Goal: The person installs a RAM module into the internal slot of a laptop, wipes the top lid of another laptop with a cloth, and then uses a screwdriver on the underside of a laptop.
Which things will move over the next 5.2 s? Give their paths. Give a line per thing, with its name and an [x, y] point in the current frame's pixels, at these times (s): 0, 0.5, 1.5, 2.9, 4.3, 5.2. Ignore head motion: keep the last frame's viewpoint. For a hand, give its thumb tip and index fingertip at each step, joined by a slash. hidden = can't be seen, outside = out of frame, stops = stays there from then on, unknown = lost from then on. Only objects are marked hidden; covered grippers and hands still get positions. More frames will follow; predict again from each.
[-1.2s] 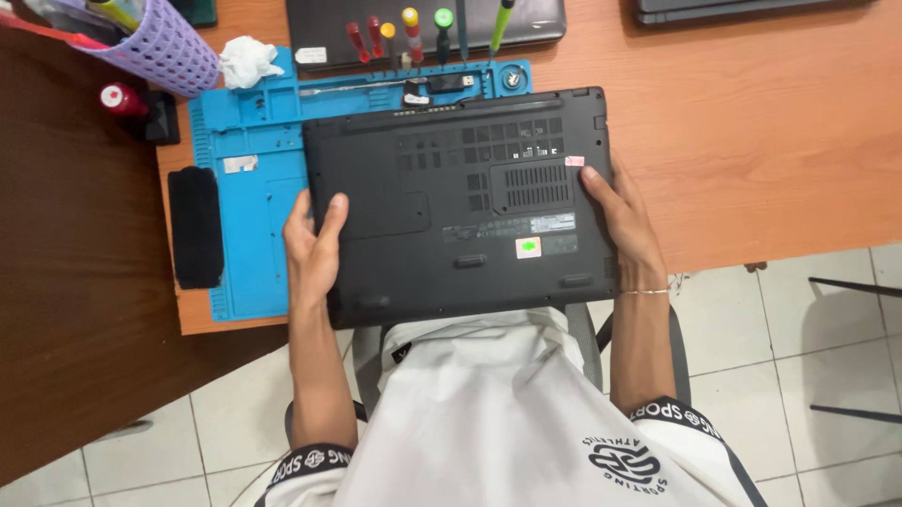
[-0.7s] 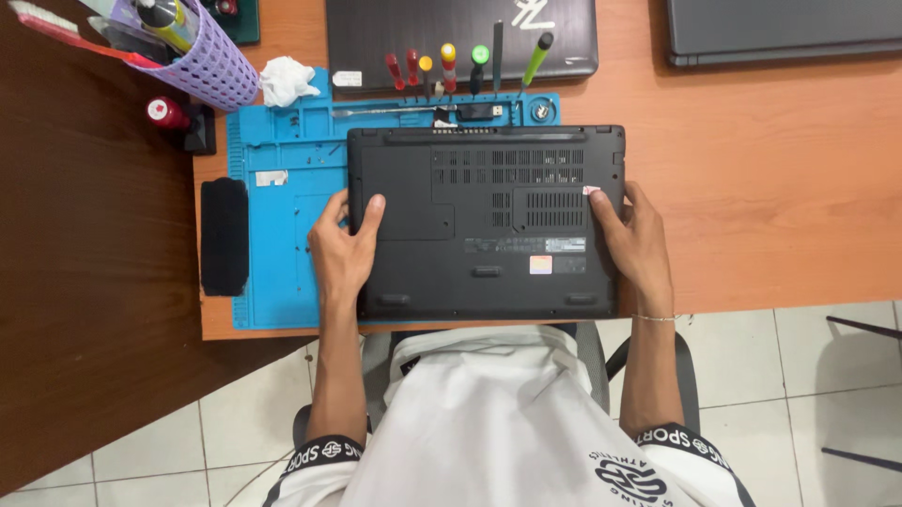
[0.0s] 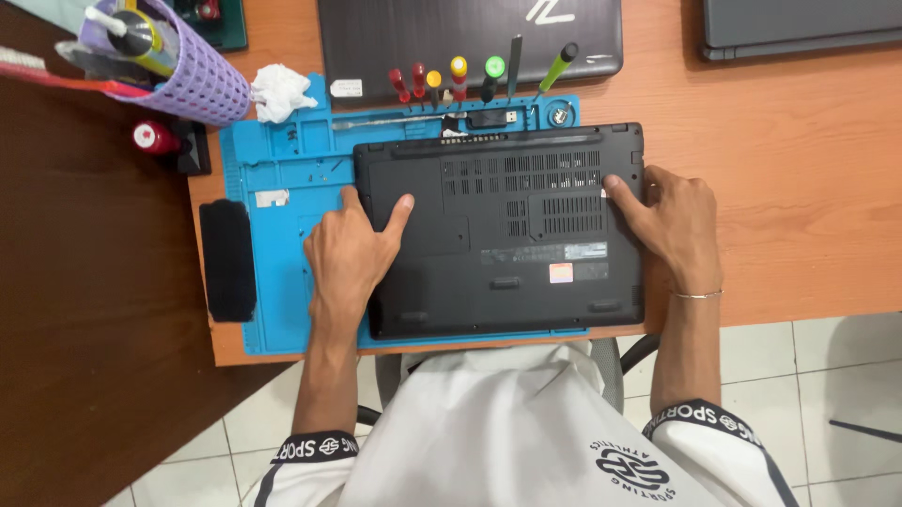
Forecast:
thin metal pry tool: [392, 121] [392, 121] [392, 121] [392, 121] [386, 119] [464, 244]
left hand: [409, 203]/[353, 206] [419, 209]/[361, 225] [398, 204]/[371, 232] [469, 252]/[460, 223] [372, 126]/[370, 120] [431, 249]/[429, 247]
right hand: [611, 182]/[645, 203] [618, 187]/[640, 203] [631, 175]/[658, 197] [541, 191]/[563, 187] [532, 193]/[543, 189] [570, 184]/[571, 174]

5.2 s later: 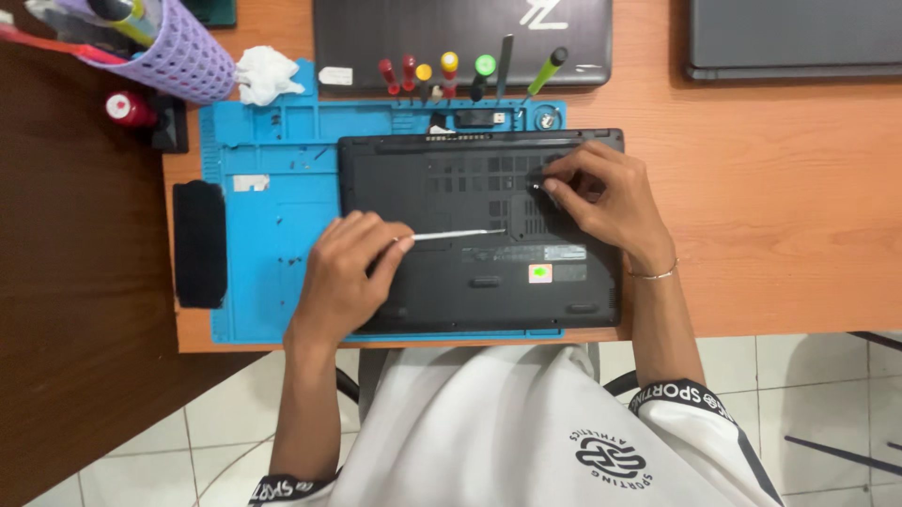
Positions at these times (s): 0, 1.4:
thin metal pry tool: [441, 235] [464, 270]
left hand: [407, 239]/[405, 236] [456, 281]/[456, 269]
right hand: [550, 181]/[551, 171] [562, 198]/[559, 186]

